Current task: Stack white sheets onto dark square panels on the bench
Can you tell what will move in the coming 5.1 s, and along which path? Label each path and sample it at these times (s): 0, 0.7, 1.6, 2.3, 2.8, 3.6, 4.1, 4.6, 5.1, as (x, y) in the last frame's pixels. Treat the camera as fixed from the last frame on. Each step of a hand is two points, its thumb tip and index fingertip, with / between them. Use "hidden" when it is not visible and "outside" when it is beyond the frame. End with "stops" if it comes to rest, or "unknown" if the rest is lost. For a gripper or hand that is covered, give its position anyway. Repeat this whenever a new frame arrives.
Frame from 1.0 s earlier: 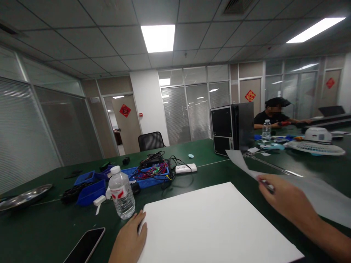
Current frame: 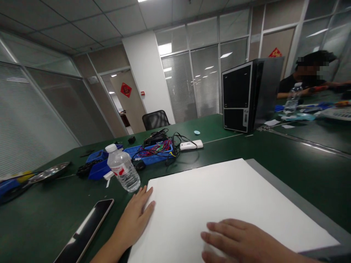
translucent film sheet: (229, 200) (214, 206) stops

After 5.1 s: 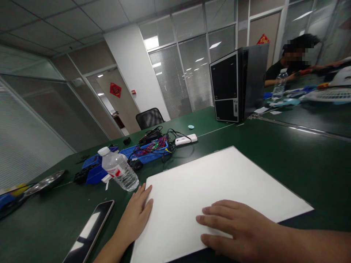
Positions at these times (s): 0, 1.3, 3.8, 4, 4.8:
dark rectangular panel: hidden hidden (236, 221) (215, 210) (192, 195)
opaque white sheet: (206, 195) (201, 180) (308, 141) stops
translucent film sheet: (206, 195) (201, 180) (313, 144) stops
left hand: (151, 199)/(151, 186) (150, 204)/(151, 185) (140, 192)/(149, 188) (150, 198)/(155, 194) (152, 199)/(145, 190)
right hand: (215, 248)/(203, 238) (232, 227)/(221, 235) unknown

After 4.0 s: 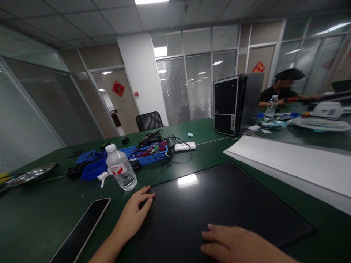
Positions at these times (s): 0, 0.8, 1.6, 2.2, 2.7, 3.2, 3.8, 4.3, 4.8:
dark rectangular panel: (211, 212) (193, 196) (197, 194) (197, 194) (197, 194) (197, 194) (197, 194) hidden hidden
opaque white sheet: (293, 161) (293, 161) (293, 161) (293, 161) (293, 161) (293, 161) (265, 154) (223, 174) (214, 185)
translucent film sheet: (293, 162) (293, 162) (250, 171) (221, 183) (203, 191) (198, 195) stops
left hand: (152, 197)/(155, 195) (151, 199)/(144, 191) (146, 191)/(145, 188) (153, 199)/(151, 186) (151, 207)/(152, 187) (151, 207)/(151, 189) (149, 203)/(152, 189) (150, 200)/(151, 188) (150, 200)/(151, 190)

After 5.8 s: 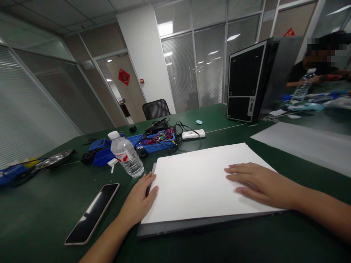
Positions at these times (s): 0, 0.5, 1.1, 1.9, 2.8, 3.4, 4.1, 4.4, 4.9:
opaque white sheet: (206, 179) (203, 184) (208, 186) stops
translucent film sheet: (310, 145) (310, 145) (310, 145) (260, 163) (223, 186) (223, 190) (210, 191) stops
right hand: (239, 192)/(225, 178) (240, 195)/(224, 182) (273, 151)/(276, 149) (248, 172)/(234, 166) (241, 181)/(229, 174) (248, 166)/(244, 165) (251, 162)/(244, 158) (265, 153)/(260, 146) (241, 238)/(212, 198)

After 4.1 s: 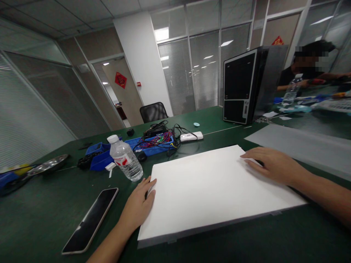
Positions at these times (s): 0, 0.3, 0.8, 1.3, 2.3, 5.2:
translucent film sheet: (307, 148) (307, 148) (307, 148) (307, 148) hidden (203, 184)
left hand: (154, 189)/(155, 180) (156, 187)/(155, 178) (158, 189)/(155, 179) (162, 194)/(156, 178) (161, 195)/(156, 179) unknown
right hand: (248, 162)/(241, 159) (260, 153)/(255, 147) (240, 235)/(212, 198) (236, 226)/(213, 194) unknown

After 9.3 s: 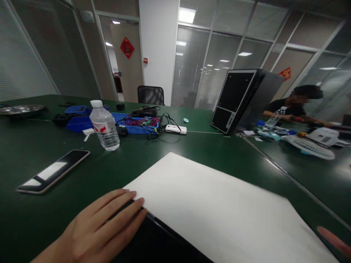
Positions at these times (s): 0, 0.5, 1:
dark rectangular panel: (214, 223) (276, 229) (286, 215)
opaque white sheet: (225, 208) (285, 220) (301, 208)
translucent film sheet: (225, 208) (285, 220) (301, 208)
left hand: (124, 219)/(148, 217) (212, 189)/(216, 188) (230, 176)/(240, 175)

